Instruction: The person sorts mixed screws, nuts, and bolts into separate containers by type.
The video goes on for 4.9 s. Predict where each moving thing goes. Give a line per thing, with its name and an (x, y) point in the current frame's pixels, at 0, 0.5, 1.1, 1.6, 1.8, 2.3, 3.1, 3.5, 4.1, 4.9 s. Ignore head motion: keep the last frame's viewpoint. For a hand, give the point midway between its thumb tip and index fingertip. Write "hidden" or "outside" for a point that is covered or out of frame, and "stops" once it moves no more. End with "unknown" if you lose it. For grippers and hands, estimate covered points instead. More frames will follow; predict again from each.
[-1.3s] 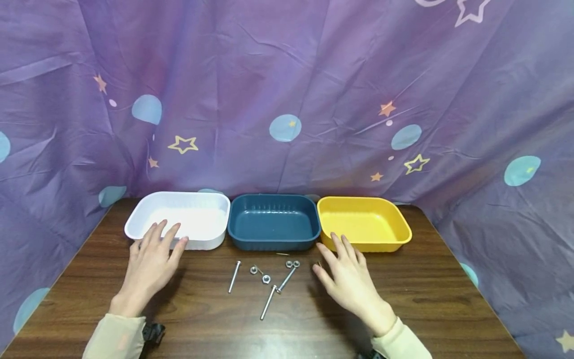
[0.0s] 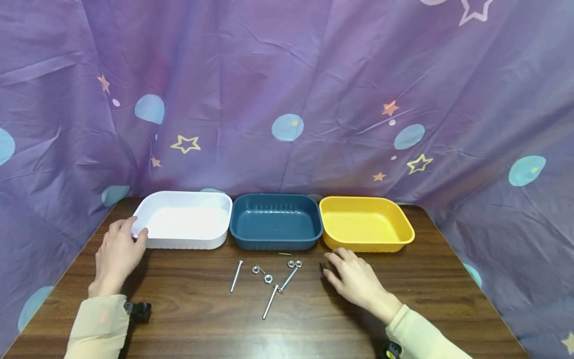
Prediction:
small brass screw: (321, 267) (321, 267) (323, 267) (324, 266) (322, 266) (322, 267) (311, 255) (285, 250) (239, 239) (195, 218)
right hand: (332, 260) (333, 263) (336, 268) (335, 268) (335, 268) (336, 269) (324, 256) (299, 252) (255, 242) (213, 218)

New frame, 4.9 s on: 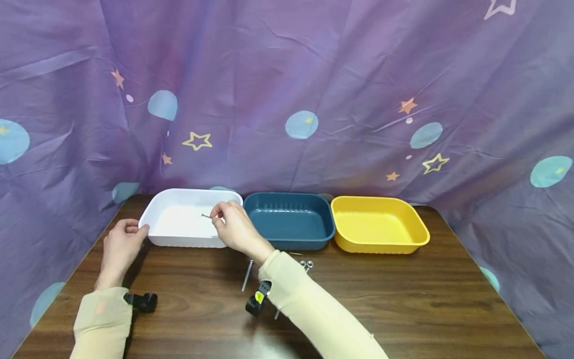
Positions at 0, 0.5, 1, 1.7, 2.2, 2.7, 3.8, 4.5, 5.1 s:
small brass screw: (207, 216) (198, 211) (201, 211) hidden hidden hidden (214, 235) stops
right hand: (225, 217) (215, 212) (219, 213) (211, 211) (211, 218) (220, 227) (320, 244) (308, 253) (307, 257)

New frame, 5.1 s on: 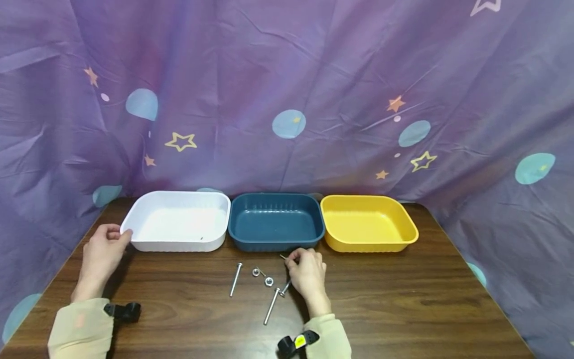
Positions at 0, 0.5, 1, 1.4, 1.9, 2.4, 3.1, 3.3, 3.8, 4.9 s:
small brass screw: (283, 257) (287, 252) (286, 249) (277, 247) (240, 239) (203, 223) (188, 220) (187, 219) (187, 222) (193, 235)
right hand: (297, 258) (300, 255) (300, 253) (291, 249) (256, 241) (221, 225) (205, 220) (204, 220) (204, 222) (206, 209)

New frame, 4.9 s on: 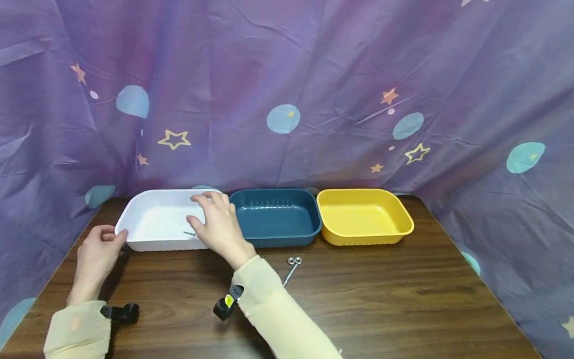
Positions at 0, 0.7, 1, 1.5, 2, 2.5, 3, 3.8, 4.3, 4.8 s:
small brass screw: (261, 270) (261, 270) (261, 270) (261, 270) (261, 267) (257, 262) (251, 255) (229, 246) (196, 228) (189, 220)
long silver bolt: (289, 276) hidden hidden hidden hidden (306, 280) (354, 276) stops
right hand: (202, 207) (258, 238) (261, 251) (269, 264) (273, 266) (273, 263) (267, 256) (244, 247) (216, 228) (207, 219)

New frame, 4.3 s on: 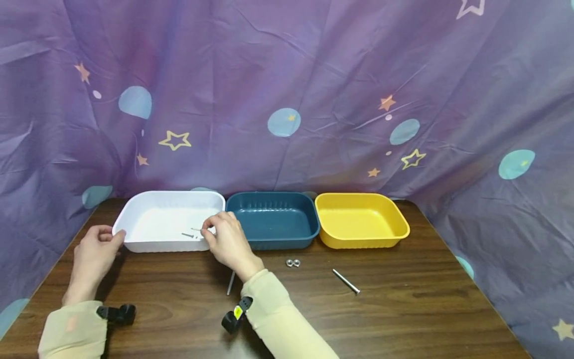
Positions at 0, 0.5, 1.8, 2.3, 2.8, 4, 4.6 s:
small brass screw: (196, 229) (187, 221) hidden (193, 226) stops
left hand: (130, 230) (130, 231) (130, 231) (130, 231) (131, 231) (157, 222) (224, 228)
right hand: (215, 230) (206, 220) (192, 211) (200, 218) (230, 226) (312, 255) (345, 260)

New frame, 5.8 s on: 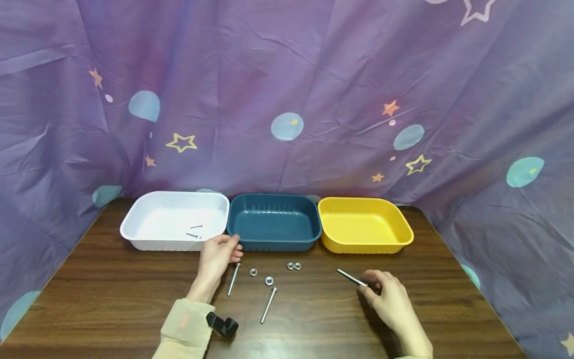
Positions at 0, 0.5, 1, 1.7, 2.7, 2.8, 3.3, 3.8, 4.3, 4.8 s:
long silver bolt: (352, 278) (354, 277) (354, 277) (351, 270) (277, 215) (267, 213) (265, 218) (260, 238) stops
right hand: (367, 278) (374, 288) (368, 281) (367, 275) (295, 219) (285, 217) (269, 216) (267, 214) (273, 213) (303, 231)

